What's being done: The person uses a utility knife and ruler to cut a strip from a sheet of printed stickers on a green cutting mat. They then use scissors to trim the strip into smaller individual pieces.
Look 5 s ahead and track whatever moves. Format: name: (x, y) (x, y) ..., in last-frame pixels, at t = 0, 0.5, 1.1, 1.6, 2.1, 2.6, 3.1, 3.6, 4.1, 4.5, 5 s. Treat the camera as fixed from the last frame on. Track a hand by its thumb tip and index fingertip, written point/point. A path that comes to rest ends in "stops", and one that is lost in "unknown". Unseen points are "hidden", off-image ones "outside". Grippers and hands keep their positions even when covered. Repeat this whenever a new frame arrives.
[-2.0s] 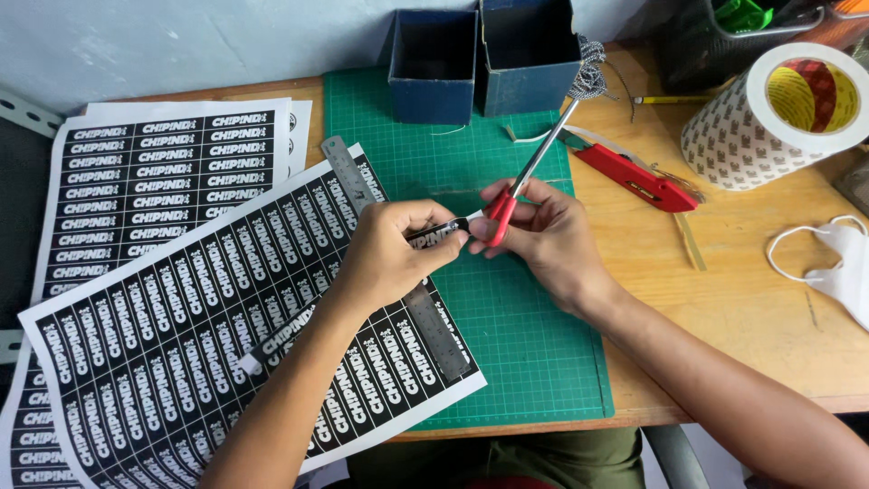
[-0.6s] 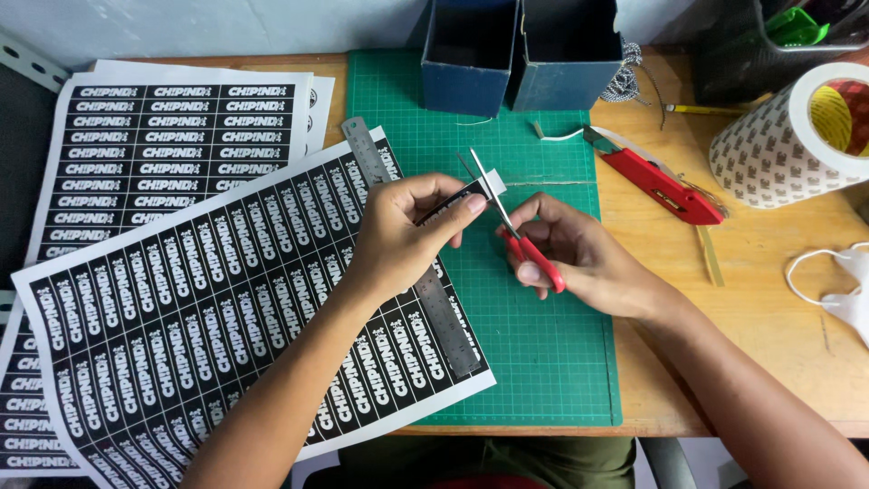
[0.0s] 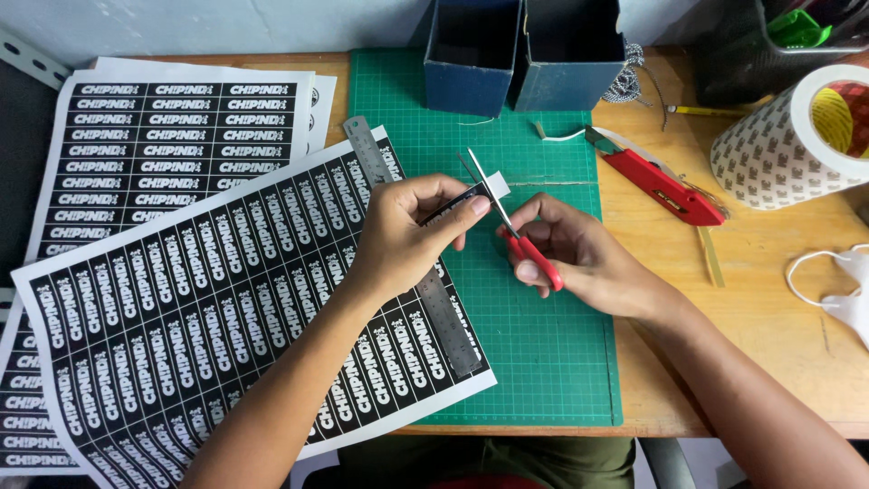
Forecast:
red-handled scissors: (509, 227) (506, 226) (503, 226) (546, 183) (585, 158) (608, 149) (557, 205) (512, 238) stops
black printed sticker strip: (452, 204) (451, 202) (449, 201) (470, 218) (490, 222) (494, 210) (459, 139) (499, 192) stops
left hand: (485, 200)/(481, 217) (482, 200)/(479, 217) (481, 198)/(475, 217) (491, 217)/(498, 228) (497, 227)/(500, 244) (478, 225)/(482, 241) (434, 168)/(446, 179) (482, 206)/(486, 220) stops
right hand: (517, 268)/(504, 236) (513, 270)/(504, 239) (509, 273)/(504, 243) (522, 226)/(538, 182) (546, 197)/(583, 152) (557, 178)/(603, 141) (552, 244)/(551, 217) (513, 287)/(506, 254) stops

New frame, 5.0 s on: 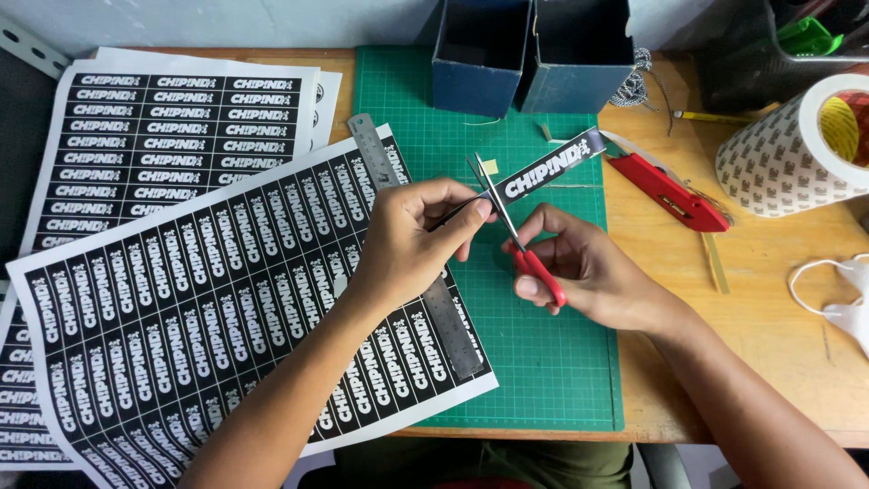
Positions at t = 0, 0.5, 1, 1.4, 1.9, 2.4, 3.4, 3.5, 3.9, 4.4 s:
red-handled scissors: (515, 236) (514, 237) (512, 236) (546, 206) (572, 189) (524, 231) stops
black printed sticker strip: (504, 190) (501, 192) (486, 199) (476, 209) (504, 233) (462, 193) (466, 200) stops
left hand: (487, 205)/(492, 220) (487, 206)/(491, 221) (488, 204)/(492, 221) (482, 206)/(496, 218) (503, 239)/(517, 226) (474, 188)/(478, 193) (484, 196)/(490, 198) stops
right hand: (519, 289)/(515, 255) (514, 290)/(513, 256) (512, 291)/(510, 259) (531, 237)/(527, 215) (521, 234)/(557, 187) (514, 282)/(517, 244) stops

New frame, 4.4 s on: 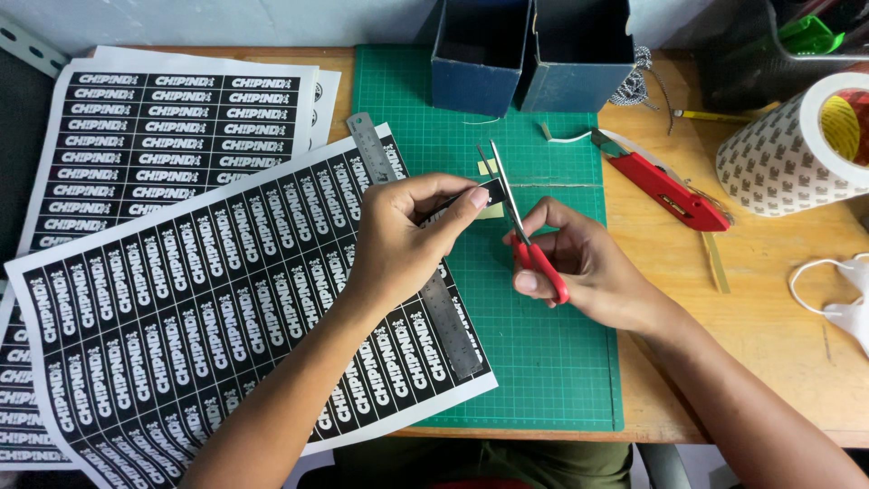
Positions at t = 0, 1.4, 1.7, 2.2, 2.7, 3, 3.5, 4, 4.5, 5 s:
red-handled scissors: (521, 231) (517, 228) (562, 190) (607, 176) (656, 145) (610, 166) (526, 250) (523, 246) (519, 247) (547, 213)
black printed sticker strip: (464, 200) (464, 198) (486, 209) (507, 226) (509, 213) (489, 167) (504, 185) (507, 193) (489, 174) (470, 156)
left hand: (482, 194)/(488, 196) (480, 193)/(486, 198) (490, 206)/(501, 213) (507, 227)/(513, 233) (484, 229)/(489, 240) (466, 193)/(474, 204) (483, 203)/(489, 210) (489, 205)/(494, 216) (501, 214)/(497, 191) (473, 184)/(468, 198)
right hand: (514, 283)/(514, 244) (508, 281)/(514, 249) (527, 232)/(542, 195) (543, 212)/(582, 171) (588, 175)/(632, 139) (571, 196)/(585, 175) (515, 299)/(516, 258) (515, 294)/(514, 258) (519, 298)/(508, 267) (532, 251)/(532, 232)

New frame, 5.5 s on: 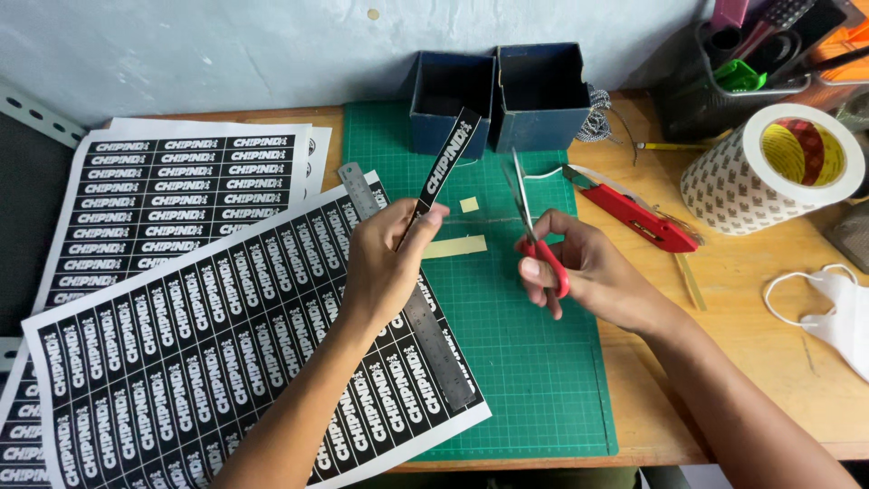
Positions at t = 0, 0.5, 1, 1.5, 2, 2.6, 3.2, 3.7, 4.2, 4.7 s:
red-handled scissors: (532, 234) (508, 273) (503, 270) stops
black printed sticker strip: (434, 183) (489, 227) (487, 228) (486, 231) (486, 230) (487, 230) (485, 229) (482, 230) (481, 228) (474, 234)
left hand: (436, 216)/(447, 222) (464, 244)/(470, 260) (467, 246)/(470, 255) (469, 243)/(473, 255) (470, 245)/(471, 256) (468, 244)/(474, 256) (467, 245)/(473, 254) (466, 244)/(469, 255) (466, 243)/(469, 256) (459, 235)/(471, 255)
right hand: (518, 271)/(523, 254) (505, 319)/(503, 284) (501, 322)/(498, 288) stops

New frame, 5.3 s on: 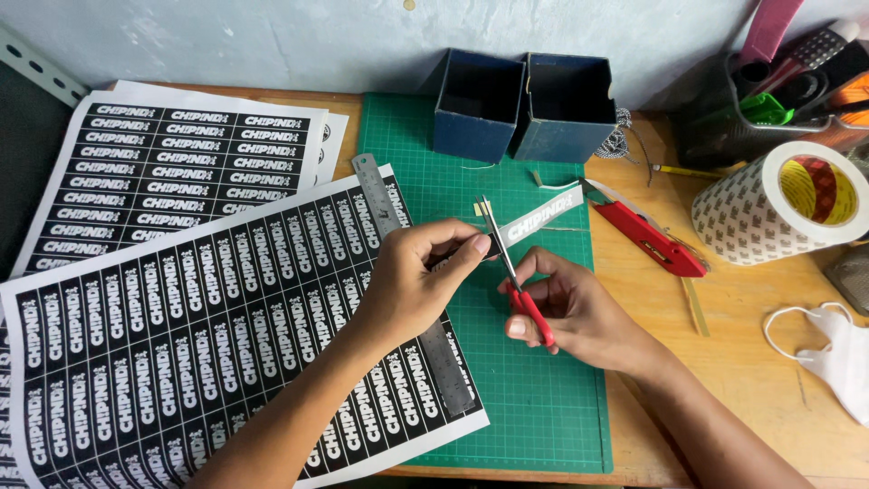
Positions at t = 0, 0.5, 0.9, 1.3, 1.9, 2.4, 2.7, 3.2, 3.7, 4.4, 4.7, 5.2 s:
red-handled scissors: (515, 280) (523, 257) (523, 276) (518, 279) (533, 266) (520, 277) (520, 276) (518, 276) (517, 277) (519, 269) (542, 252) (524, 284)
black printed sticker strip: (493, 242) (471, 247) (465, 247) (461, 246) (461, 250) (466, 252) (466, 253) (463, 252) (462, 252) (463, 252) (462, 229) (464, 258)
left hand: (485, 238)/(492, 261) (484, 235)/(494, 255) (483, 235)/(490, 254) (481, 231)/(493, 245) (482, 236)/(493, 252) (485, 243)/(494, 257) (485, 243)/(494, 257) (484, 240)/(493, 257) (485, 238)/(494, 255) (482, 239)/(492, 251) (468, 229)/(485, 232) (500, 260)/(511, 243)
right hand: (505, 330)/(509, 297) (509, 302)/(518, 275) (516, 324)/(508, 289) (510, 328)/(508, 294) (523, 309)/(517, 276) (513, 325)/(508, 293) (513, 325)/(508, 293) (511, 325)/(509, 297) (509, 326)/(511, 298) (506, 319)/(511, 290) (552, 285)/(516, 271) (563, 312)/(499, 307)

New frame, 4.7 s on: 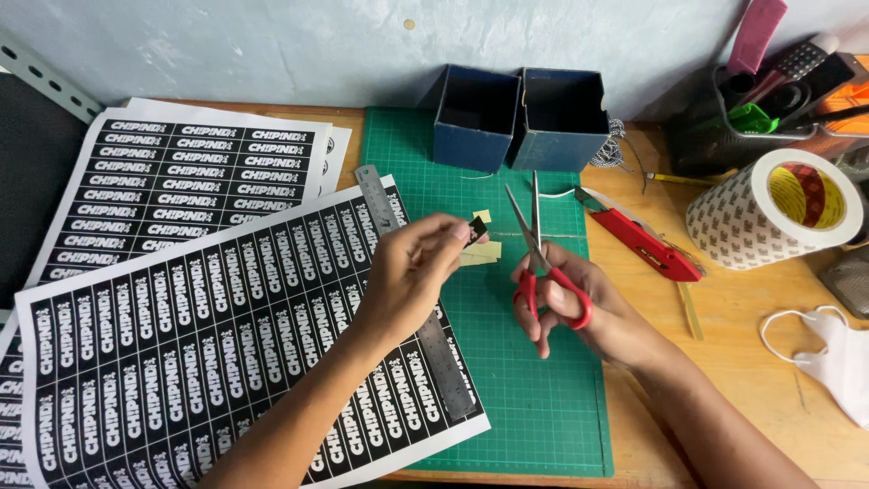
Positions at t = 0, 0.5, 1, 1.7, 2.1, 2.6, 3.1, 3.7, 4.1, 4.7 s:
red-handled scissors: (539, 258) (521, 289) (527, 287) (542, 254) (559, 233) (563, 233) (581, 230) (590, 228) (581, 233) (551, 244)
black printed sticker strip: (462, 236) (464, 264) (437, 237) (439, 230) (456, 241) (488, 267) (502, 261) (509, 266) (515, 271) (491, 243)
left hand: (467, 236)/(484, 239) (498, 265)/(508, 249) (465, 225)/(464, 227) (485, 237)/(484, 242) (456, 228)/(486, 249) (505, 269)/(499, 289) (495, 252)/(483, 243) (510, 283)/(506, 285) (521, 277)/(518, 284) (497, 251)/(495, 244)
right hand: (548, 289)/(515, 277) (560, 315)/(499, 312) (564, 315)/(505, 313) (544, 281)/(520, 279) (530, 273)/(548, 245) (521, 265)/(540, 239) (532, 259)/(564, 233) (538, 256)/(573, 228) (537, 268)/(570, 238) (511, 283)/(540, 247)

